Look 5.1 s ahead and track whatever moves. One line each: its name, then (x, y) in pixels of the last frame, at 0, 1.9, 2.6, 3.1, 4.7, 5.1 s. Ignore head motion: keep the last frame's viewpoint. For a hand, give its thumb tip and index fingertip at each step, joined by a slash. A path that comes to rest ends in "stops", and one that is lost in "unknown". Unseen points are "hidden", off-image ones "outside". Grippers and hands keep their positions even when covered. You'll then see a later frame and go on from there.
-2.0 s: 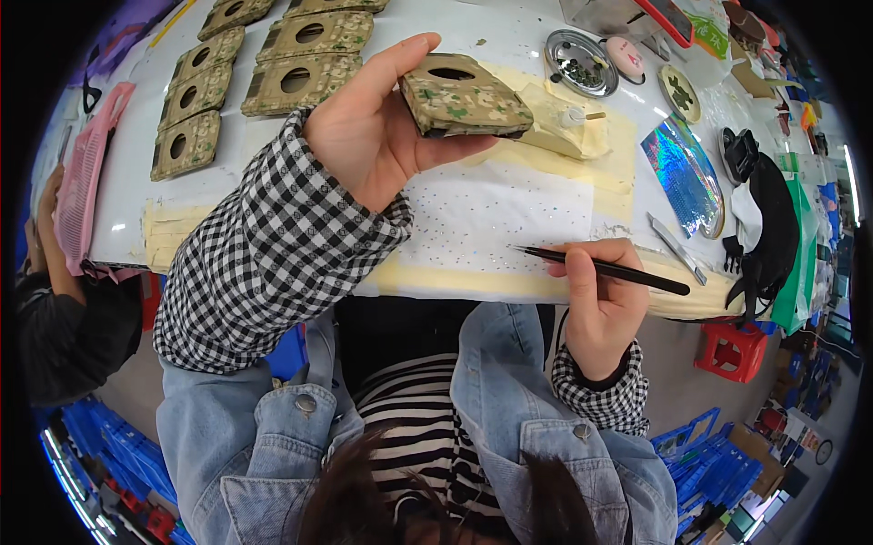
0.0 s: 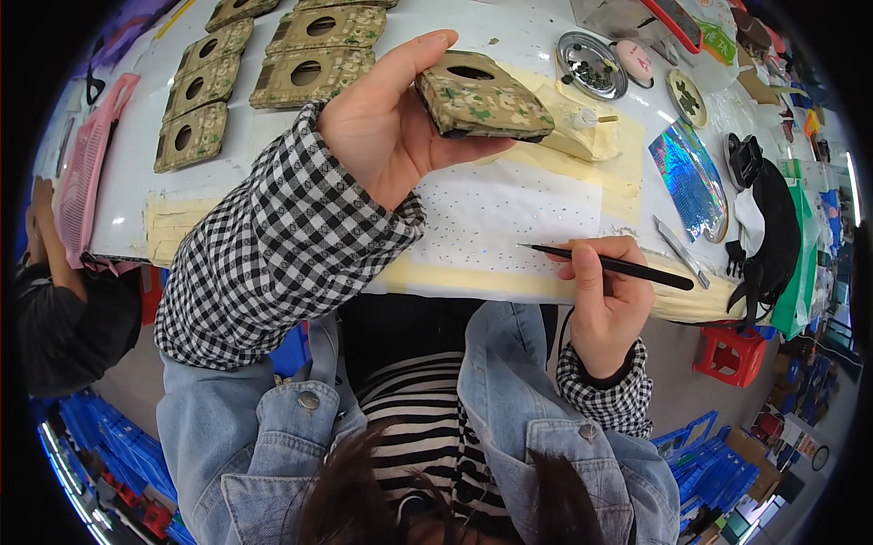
black tweezers: (608, 264) (610, 263) (608, 262) (608, 262) (612, 265) (650, 245)
right hand: (579, 251)/(576, 251) (583, 249)/(580, 250) (578, 251)/(574, 251) (577, 249)/(574, 251) (584, 251)/(581, 253) (637, 225)/(620, 230)

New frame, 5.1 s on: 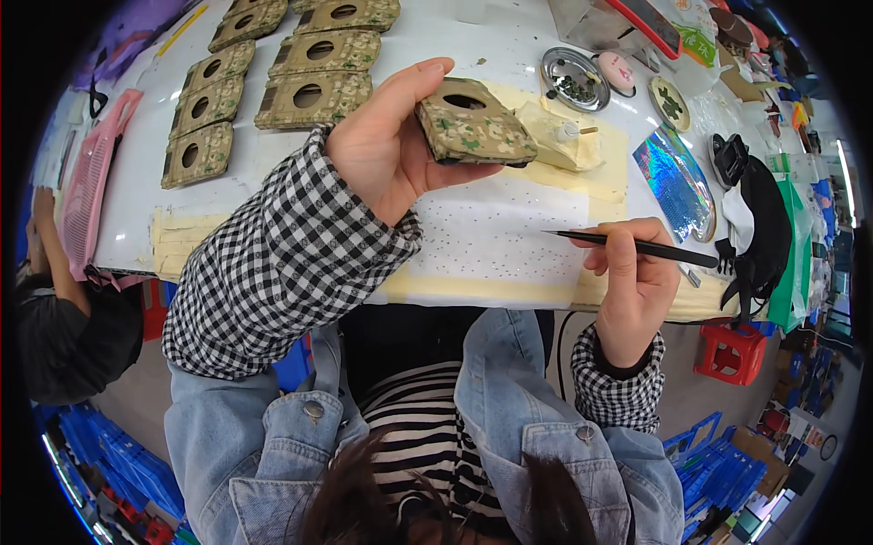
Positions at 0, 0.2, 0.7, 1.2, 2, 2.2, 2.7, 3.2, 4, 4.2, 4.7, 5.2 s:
camouflage model tank hull: (473, 124) (481, 136) (480, 142) stops
black tweezers: (634, 247) (657, 221) (649, 148) (638, 143) stops
left hand: (426, 66)/(468, 64) (432, 76)/(469, 74) (438, 78)/(479, 85) stops
right hand: (621, 228)/(606, 235) (648, 204)/(629, 207) (619, 128)/(603, 132) (594, 130)/(583, 124) stops

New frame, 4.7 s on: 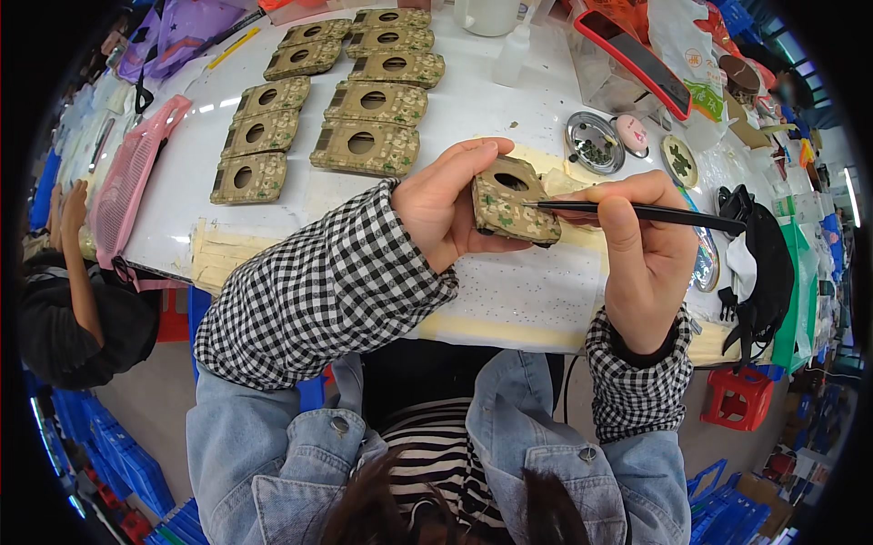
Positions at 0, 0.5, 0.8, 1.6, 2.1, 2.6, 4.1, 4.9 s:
black tweezers: (638, 213) (638, 211) (638, 212) (637, 212) (636, 214) (633, 270) (640, 242) (641, 241)
right hand: (604, 202)/(596, 195) (604, 200)/(596, 194) (603, 202)/(595, 195) (604, 203)/(596, 196) (601, 204)/(592, 197) (565, 248)/(587, 225) (592, 236)/(595, 216) (590, 234)/(597, 216)

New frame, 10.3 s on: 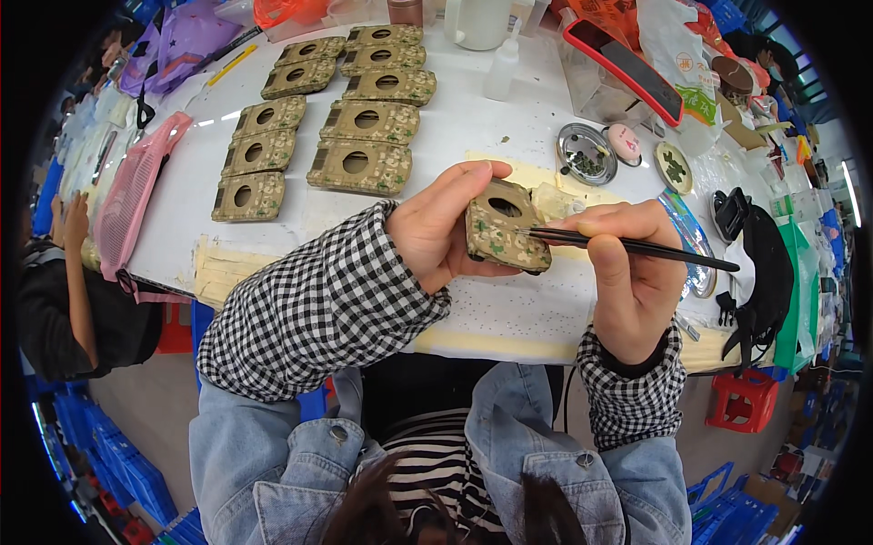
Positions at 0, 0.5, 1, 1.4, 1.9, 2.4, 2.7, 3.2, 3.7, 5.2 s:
camouflage model tank hull: (506, 228) (507, 227) (507, 226) (506, 227) (504, 225) (497, 213) (510, 144) (483, 159) (478, 165) (513, 200)
black tweezers: (630, 247) (631, 246) (633, 245) (633, 246) (632, 249) (689, 249) (729, 262) (689, 246) (646, 240) (645, 231)
thin wooden glue applicator stick: hidden hidden hidden hidden hidden (592, 209) (592, 209) (592, 209) (597, 208) (590, 190)
left hand: (474, 161)/(510, 174) (473, 161)/(510, 172) (474, 162)/(509, 172) (474, 161)/(510, 172) (474, 162)/(509, 172) (470, 152)/(504, 161) (483, 84)/(517, 109) (466, 103)/(506, 119) (463, 108)/(503, 122) (491, 129)/(523, 149)
right hand: (586, 244)/(587, 225) (593, 242)/(591, 224) (591, 243)/(590, 224) (588, 243)/(588, 225) (581, 245)/(580, 230) (692, 245)/(666, 211) (719, 219)/(714, 218) (677, 193)/(672, 198) (612, 209)/(618, 197) (613, 182)/(601, 177)

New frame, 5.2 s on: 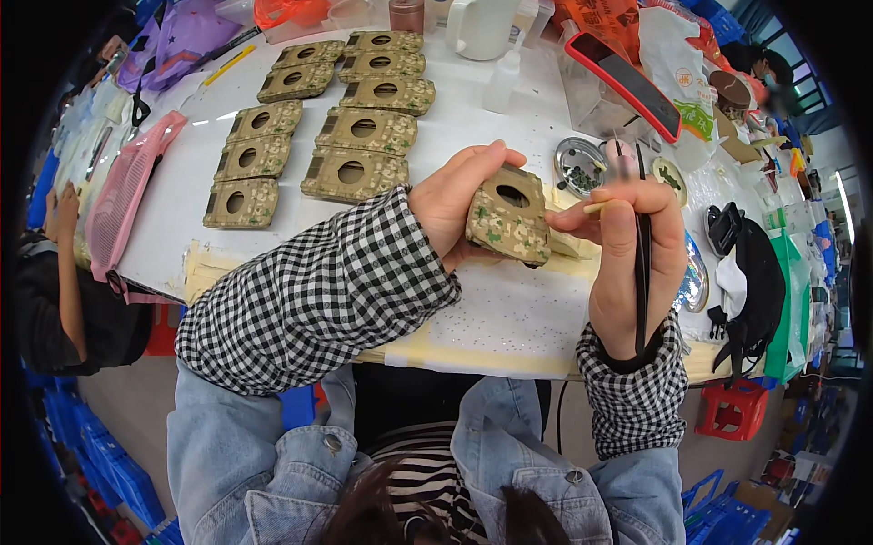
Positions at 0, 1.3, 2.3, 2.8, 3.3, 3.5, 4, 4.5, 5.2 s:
camouflage model tank hull: (509, 215) (496, 200) (494, 201) (495, 202) (496, 203) (496, 203) (498, 207) stops
black tweezers: (642, 252) (654, 287) (609, 311) (608, 311) (608, 310) (610, 311) (664, 281) (632, 248) (629, 246)
right hand: (612, 203)/(600, 197) (641, 252)/(642, 199) (581, 303)/(580, 301) (580, 302)/(579, 303) (585, 301)/(579, 300) (587, 301)/(581, 302) (658, 266)/(643, 263) (626, 229)/(601, 223) (609, 230)/(596, 224)

